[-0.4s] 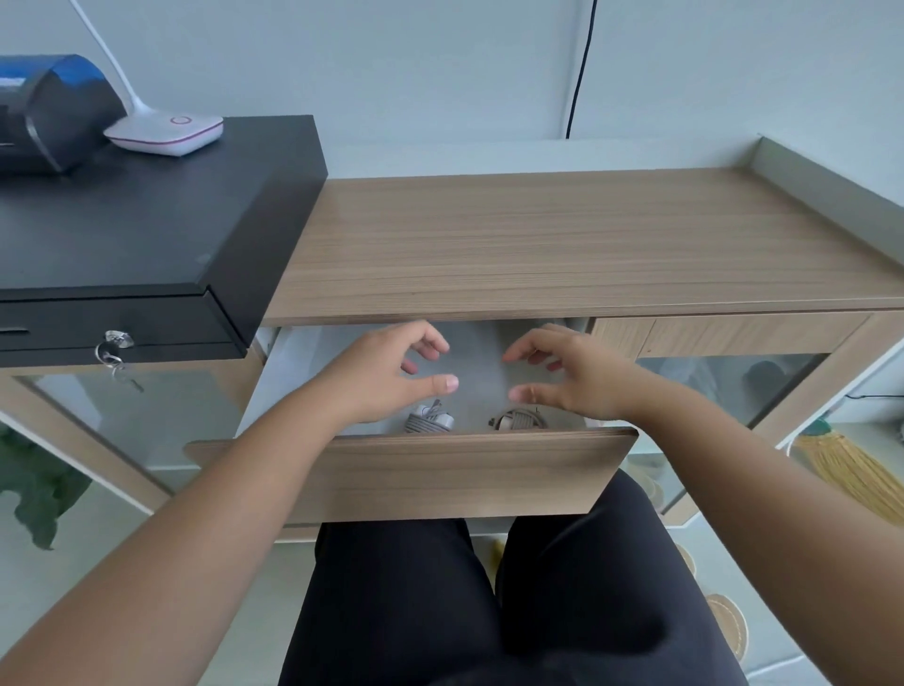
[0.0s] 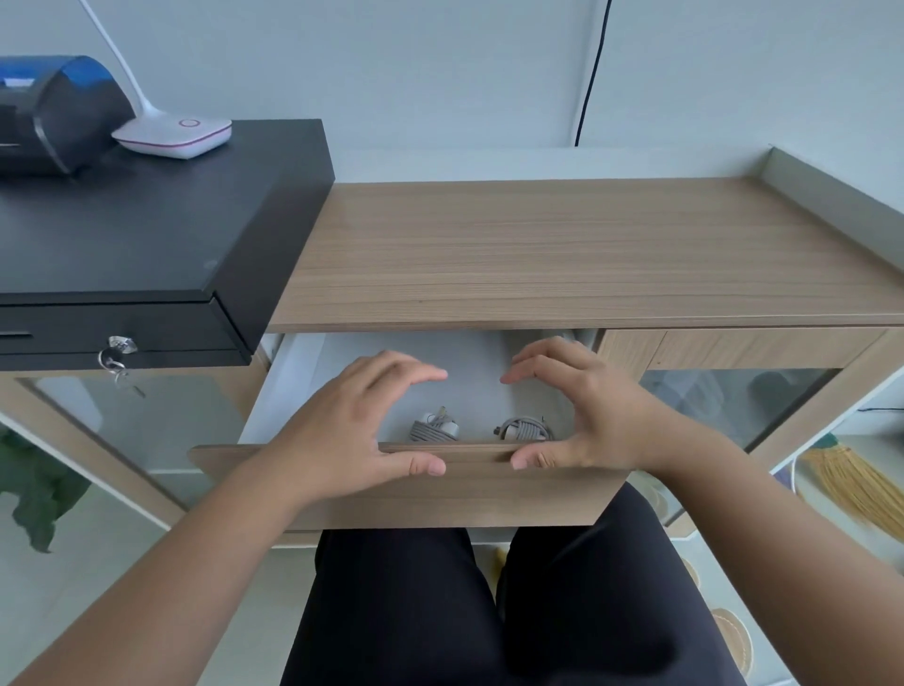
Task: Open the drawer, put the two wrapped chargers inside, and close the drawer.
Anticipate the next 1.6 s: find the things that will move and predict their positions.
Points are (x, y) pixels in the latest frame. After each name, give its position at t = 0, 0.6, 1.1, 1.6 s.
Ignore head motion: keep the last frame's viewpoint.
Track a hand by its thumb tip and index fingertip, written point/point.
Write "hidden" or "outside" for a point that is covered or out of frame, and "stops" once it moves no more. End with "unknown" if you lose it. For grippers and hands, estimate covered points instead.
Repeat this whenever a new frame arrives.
wooden desk drawer: (431, 487) (432, 425) (435, 388) (441, 374)
left hand: (448, 464)/(445, 375) (452, 376)/(418, 291) (439, 340)/(421, 310) (428, 333)/(420, 313)
right hand: (514, 461)/(502, 379) (510, 389)/(522, 293) (512, 355)/(521, 303) (524, 344)/(521, 305)

